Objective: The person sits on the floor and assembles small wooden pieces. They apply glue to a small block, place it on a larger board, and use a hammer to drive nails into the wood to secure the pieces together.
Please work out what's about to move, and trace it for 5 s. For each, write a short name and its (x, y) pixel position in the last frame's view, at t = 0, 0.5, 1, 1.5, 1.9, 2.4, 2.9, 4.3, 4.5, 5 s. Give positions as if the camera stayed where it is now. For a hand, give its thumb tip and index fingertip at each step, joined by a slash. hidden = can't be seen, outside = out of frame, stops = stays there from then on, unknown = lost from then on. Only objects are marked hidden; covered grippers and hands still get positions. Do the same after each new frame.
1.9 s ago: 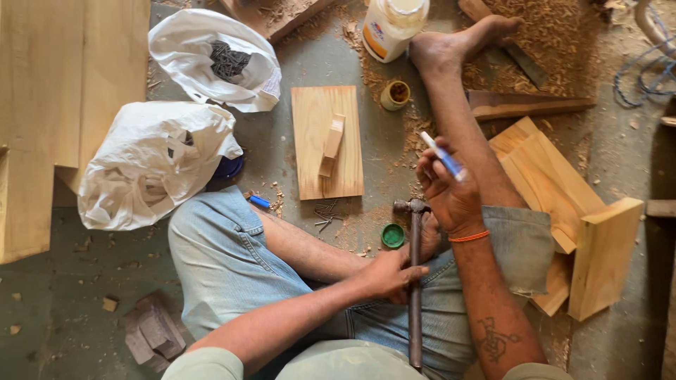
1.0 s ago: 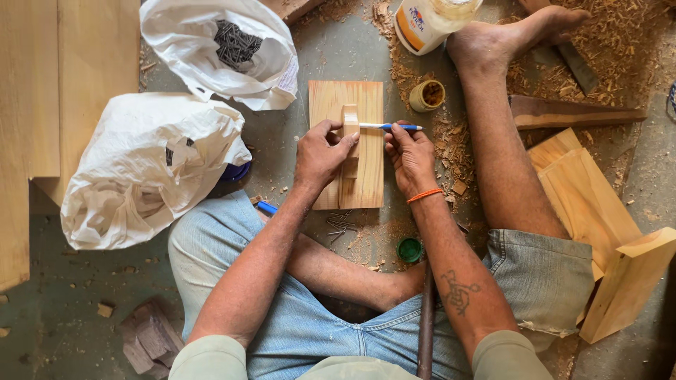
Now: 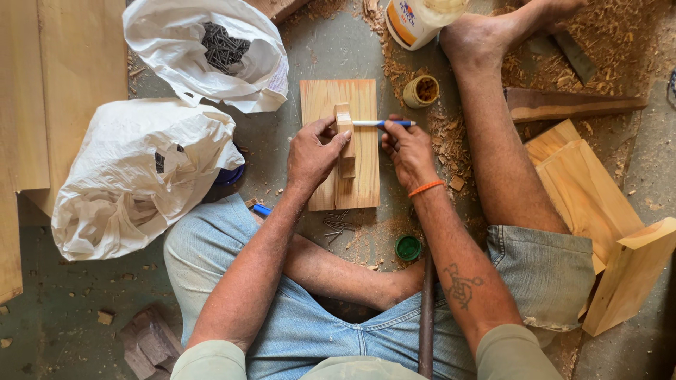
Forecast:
blue and white pen: (383, 123) (384, 153) (383, 156) (382, 152) (382, 137) (383, 140) (295, 119) (276, 106) (418, 86) (388, 142)
left hand: (347, 136)/(335, 119) (346, 137)/(331, 119) (346, 139)/(332, 111) (346, 139)/(336, 115) (345, 139)/(335, 115) (346, 139)/(315, 110) (351, 157)/(354, 136) (351, 152)/(348, 138) (354, 146)/(353, 133) (352, 142)/(351, 130)
right hand: (390, 125)/(391, 122) (389, 153)/(390, 150) (389, 155)/(391, 152) (389, 153)/(392, 149) (387, 137)/(392, 134) (387, 141)/(391, 138) (307, 117)/(298, 106) (293, 112)/(283, 104) (414, 86)/(418, 82) (395, 141)/(396, 139)

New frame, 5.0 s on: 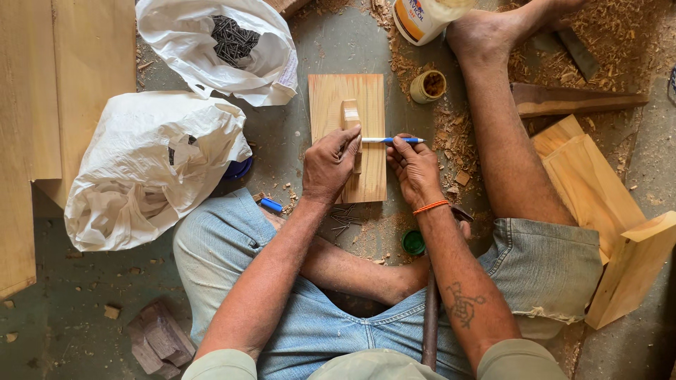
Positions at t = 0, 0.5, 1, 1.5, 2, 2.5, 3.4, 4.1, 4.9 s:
blue and white pen: (391, 140) (390, 140) (388, 135) (385, 109) (385, 108) (386, 161) (313, 158) (313, 142) (401, 130)
small shaped wooden block: (353, 133) (353, 132) (349, 133) (350, 131) (349, 132) (347, 132) (361, 152) (353, 152) (347, 127)
left hand: (358, 140)/(358, 128) (357, 139)/(356, 127) (357, 140)/(356, 129) (356, 141)/(356, 128) (356, 142)/(354, 130) (353, 142)/(350, 131) (369, 181)/(365, 185) (358, 184)/(355, 139) (360, 142)/(351, 132)
right hand: (398, 139)/(399, 138) (397, 139)/(397, 139) (396, 133)/(397, 130) (394, 108)/(397, 108) (393, 107)/(398, 106) (393, 162)/(398, 161) (310, 159)/(301, 158) (299, 142)/(298, 141) (385, 130)/(379, 127)

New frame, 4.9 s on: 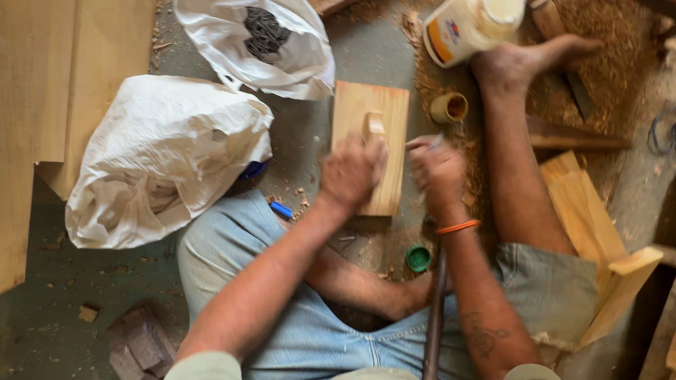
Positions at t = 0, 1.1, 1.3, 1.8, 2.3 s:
blue and white pen: (435, 146) (395, 171) (399, 169) (388, 42) (375, 61)
left hand: (386, 153)/(378, 141) (375, 132)/(357, 101) (377, 130)/(354, 103) (381, 130)/(357, 129) (379, 129)/(356, 131)
right hand: (419, 144)/(411, 140) (373, 172)/(377, 158) (375, 171)/(379, 158) (382, 29)/(384, 37) (372, 61)/(371, 60)

